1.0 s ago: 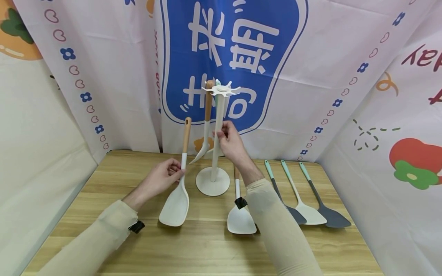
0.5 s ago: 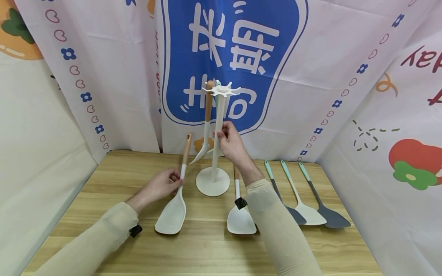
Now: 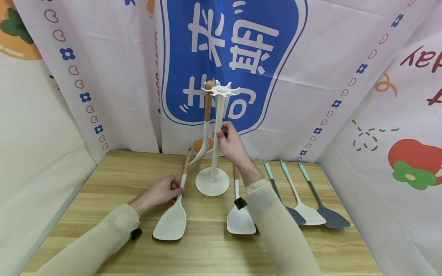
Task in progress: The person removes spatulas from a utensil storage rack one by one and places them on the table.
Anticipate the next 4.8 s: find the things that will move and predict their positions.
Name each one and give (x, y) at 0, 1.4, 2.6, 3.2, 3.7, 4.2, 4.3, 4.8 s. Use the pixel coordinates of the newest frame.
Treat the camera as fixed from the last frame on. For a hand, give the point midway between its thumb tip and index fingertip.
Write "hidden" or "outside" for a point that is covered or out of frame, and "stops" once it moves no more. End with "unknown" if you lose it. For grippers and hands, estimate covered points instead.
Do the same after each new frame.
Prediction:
left hand: (176, 191) (175, 185) (187, 146) (195, 134) (200, 132) (201, 132) (201, 132) (198, 130)

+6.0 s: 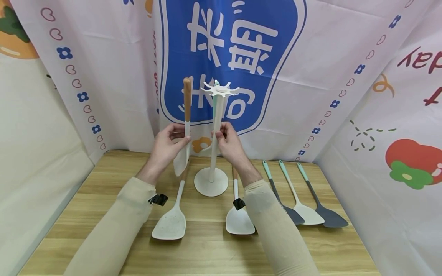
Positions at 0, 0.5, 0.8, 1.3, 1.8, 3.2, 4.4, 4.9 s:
white spatula with wooden handle: (187, 130) (179, 137) (177, 144) (168, 155) (159, 167) (152, 192) (151, 197) (147, 201)
left hand: (182, 133) (175, 138) (172, 143) (164, 152) (156, 164) (149, 187) (150, 186) (159, 165)

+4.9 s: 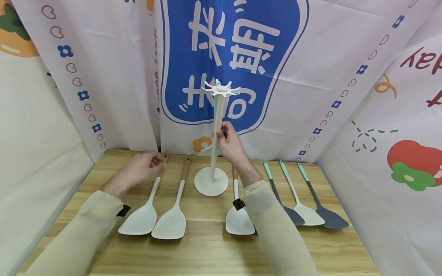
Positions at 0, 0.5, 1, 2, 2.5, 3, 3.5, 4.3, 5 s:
white spatula with mint handle: (214, 123) (214, 123) (214, 123) (214, 123) (214, 123) (212, 124) (209, 123) (201, 122) (186, 124)
left hand: (160, 164) (166, 152) (172, 140) (194, 119) (206, 114) (209, 114) (207, 111) (197, 107) (182, 111)

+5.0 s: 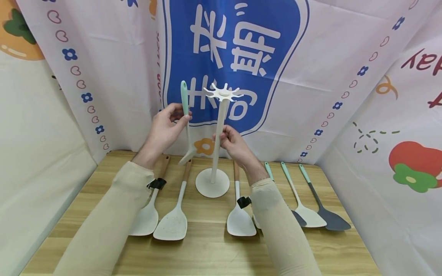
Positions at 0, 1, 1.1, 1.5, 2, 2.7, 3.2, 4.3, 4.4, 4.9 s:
white spatula with mint handle: (188, 126) (154, 132) (151, 132) (138, 135) (129, 147) (124, 164) (123, 176) (124, 189) stops
left hand: (183, 113) (150, 119) (147, 120) (134, 123) (125, 129) (128, 142) (128, 154) (131, 167) (131, 167) (131, 171)

